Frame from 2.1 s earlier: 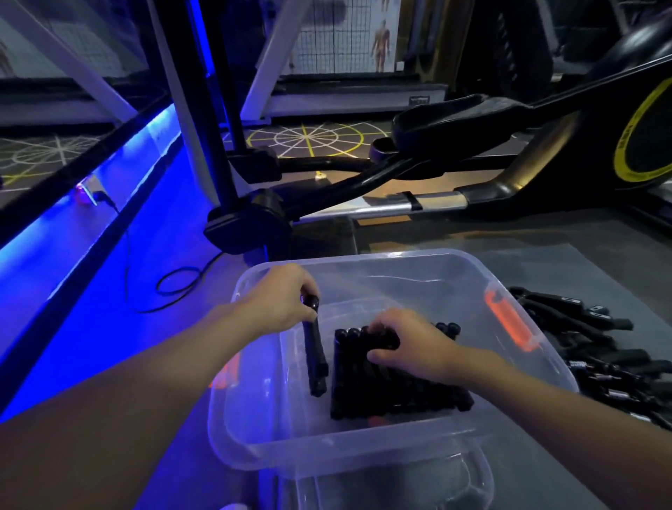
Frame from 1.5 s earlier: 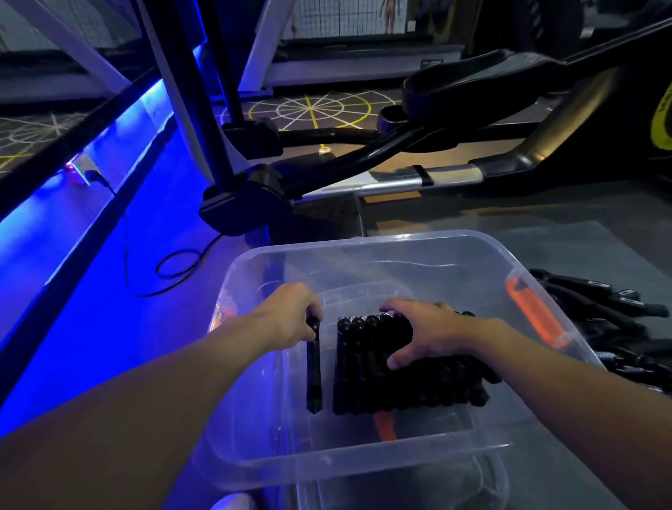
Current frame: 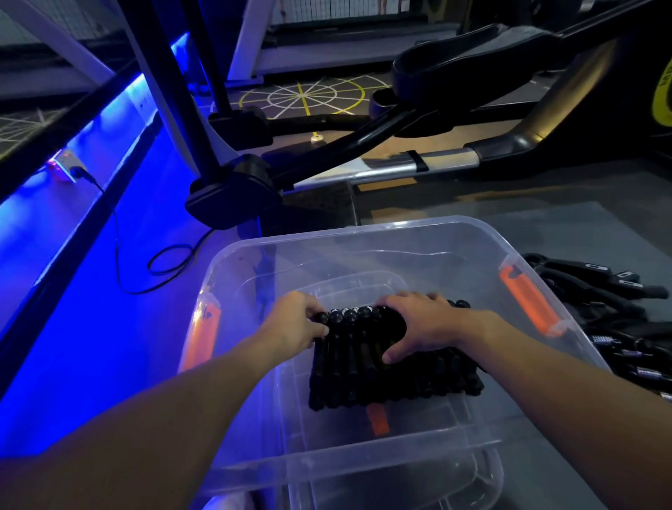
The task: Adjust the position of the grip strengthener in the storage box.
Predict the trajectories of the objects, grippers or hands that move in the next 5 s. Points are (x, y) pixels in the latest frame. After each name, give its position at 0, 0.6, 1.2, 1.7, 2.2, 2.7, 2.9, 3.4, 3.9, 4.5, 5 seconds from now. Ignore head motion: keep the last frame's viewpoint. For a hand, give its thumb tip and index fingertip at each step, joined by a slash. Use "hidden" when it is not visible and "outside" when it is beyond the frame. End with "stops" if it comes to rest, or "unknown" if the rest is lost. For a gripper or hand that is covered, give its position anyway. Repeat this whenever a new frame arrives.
black grip strengthener: (318, 363) (320, 363) (319, 376) hidden hidden hidden hidden hidden hidden (316, 372) (316, 372)
black grip strengthener: hidden hidden hidden hidden outside outside outside outside (660, 300) (329, 313) (306, 327)
left hand: (321, 331)/(323, 327) (325, 330)/(327, 323) (375, 318)/(357, 284) (593, 336)/(572, 315) (641, 387)/(589, 333) (643, 388)/(592, 337) (645, 387)/(594, 338) (656, 388)/(601, 342) (604, 333)/(597, 297) (351, 298)/(355, 280) (335, 305)/(334, 308)
right hand: (381, 357)/(374, 299) (381, 357)/(374, 299) (388, 333)/(384, 283) (628, 314)/(620, 302) outside outside outside outside outside (350, 280)/(365, 220) (328, 285)/(333, 254)

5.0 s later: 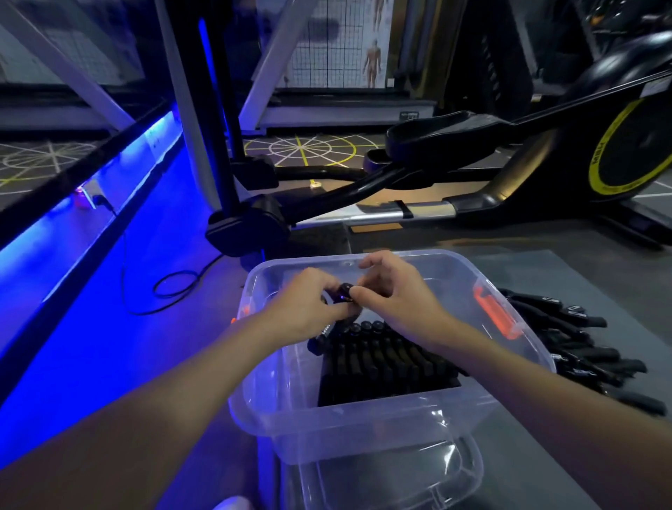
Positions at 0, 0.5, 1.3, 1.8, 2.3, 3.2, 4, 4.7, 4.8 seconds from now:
black grip strengthener: (334, 321) (344, 319) (329, 322) (332, 320) (313, 343) (321, 367) stops
left hand: (356, 305)/(355, 308) (349, 307)/(351, 305) (304, 297)/(318, 295) (313, 306)/(317, 297) (309, 307)/(307, 307) (320, 341)/(320, 334) (315, 342)/(321, 336) (320, 348)/(318, 335) (318, 347)/(318, 334)
right hand: (352, 289)/(356, 267) (378, 301)/(375, 289) (372, 320)/(372, 309) (371, 324)/(370, 309) (388, 364)/(379, 317) stops

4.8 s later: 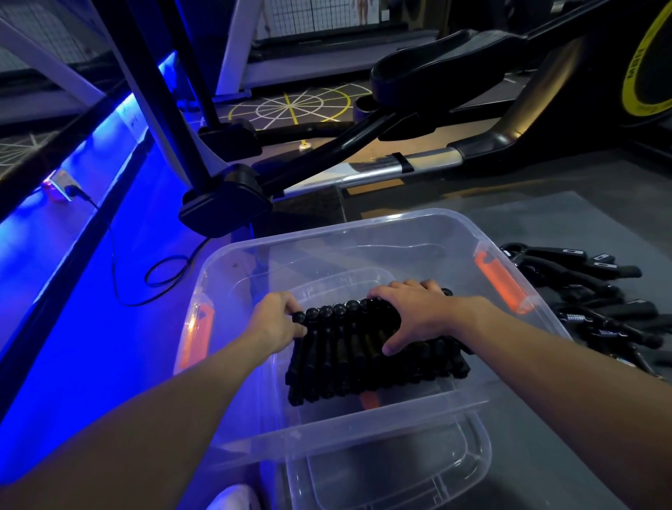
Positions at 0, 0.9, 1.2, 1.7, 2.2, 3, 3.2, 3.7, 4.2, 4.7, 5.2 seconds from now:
black grip strengthener: hidden hidden hidden (654, 350) (611, 329) outside outside (398, 275) (312, 286) (288, 300) (270, 307)
left hand: (301, 333)/(298, 319) (403, 237)/(416, 227) (586, 294)/(552, 279) (588, 342)/(551, 319) (588, 340)/(556, 324) (581, 319)/(562, 308) (588, 311)/(561, 293) (397, 306)/(392, 270) (325, 296)/(331, 285) (307, 294)/(304, 292) (272, 282)/(255, 288)
right hand: (380, 350)/(367, 292) (455, 230)/(444, 221) (602, 292)/(588, 284) (656, 370)/outside (630, 337)/(639, 327) outside outside (418, 282)/(412, 260) (328, 284)/(309, 266) (330, 291)/(318, 280) (368, 307)/(363, 287)

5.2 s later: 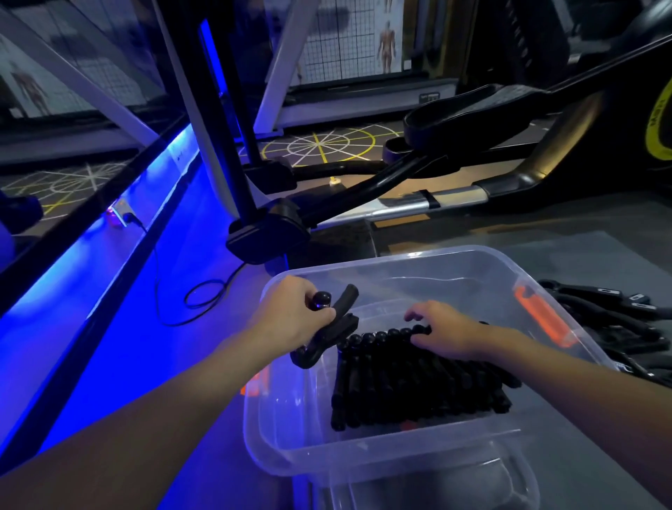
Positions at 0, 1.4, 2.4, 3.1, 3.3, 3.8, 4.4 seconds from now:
black grip strengthener: (326, 331) (332, 379) (363, 319) (341, 340) (317, 363) (323, 381) (326, 390)
left hand: (329, 308)/(312, 313) (343, 378)/(333, 367) (331, 295)/(351, 289) (338, 306)/(332, 305) (318, 331)/(315, 334) (316, 352)/(314, 352) (325, 352)/(325, 345)
right hand: (411, 337)/(404, 317) (413, 357)/(402, 315) (375, 311)/(372, 301) (375, 327)/(378, 304) (405, 361)/(400, 307) (408, 374)/(399, 319) (409, 375)/(398, 320)

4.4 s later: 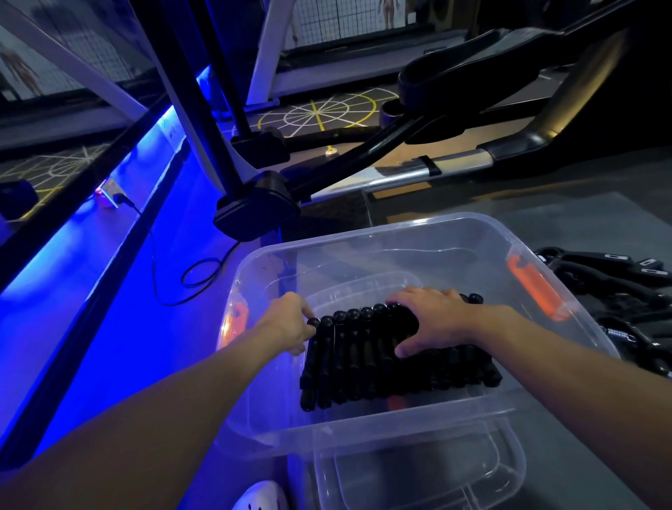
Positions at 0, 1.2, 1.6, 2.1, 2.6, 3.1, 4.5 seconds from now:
black grip strengthener: hidden hidden hidden hidden outside outside (522, 248)
left hand: (309, 329)/(309, 321) (343, 328)/(318, 321) (350, 334)/(321, 312) (574, 313)/(543, 287) (632, 338)/(582, 311) (628, 339)/(587, 315) (515, 257)/(502, 240)
right hand: (393, 350)/(384, 294) (391, 351)/(383, 295) (395, 330)/(392, 279) (633, 275)/(625, 264) outside (637, 359)/outside (535, 210)/(610, 120)

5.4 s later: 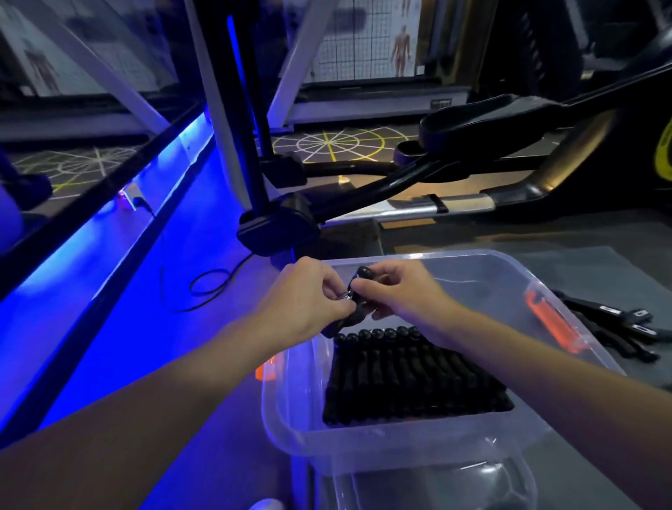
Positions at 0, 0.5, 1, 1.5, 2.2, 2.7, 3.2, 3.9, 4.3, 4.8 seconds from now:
black grip strengthener: (333, 382) (333, 382) (333, 382) (333, 382) (333, 382) (333, 382) (333, 382) (319, 379) (336, 383) (330, 386)
black grip strengthener: (350, 303) (325, 331) (312, 342) (320, 310) (310, 359) (326, 355) (352, 352) (424, 348) (425, 347) (389, 335)
left hand: (354, 303)/(347, 300) (300, 310)/(295, 282) (301, 300)/(303, 281) (306, 311)/(312, 308) (292, 296)/(292, 275) (296, 297)/(299, 279) (332, 318)/(328, 299) (357, 331)/(333, 320) (373, 328)/(356, 313) (352, 297)/(347, 286)
right hand: (351, 285)/(353, 287) (328, 327)/(328, 319) (315, 324)/(328, 319) (334, 311)/(331, 291) (313, 321)/(322, 318) (328, 317)/(339, 316) (356, 317)/(365, 315) (426, 321)/(441, 318) (424, 317)/(436, 314) (394, 304)/(408, 301)

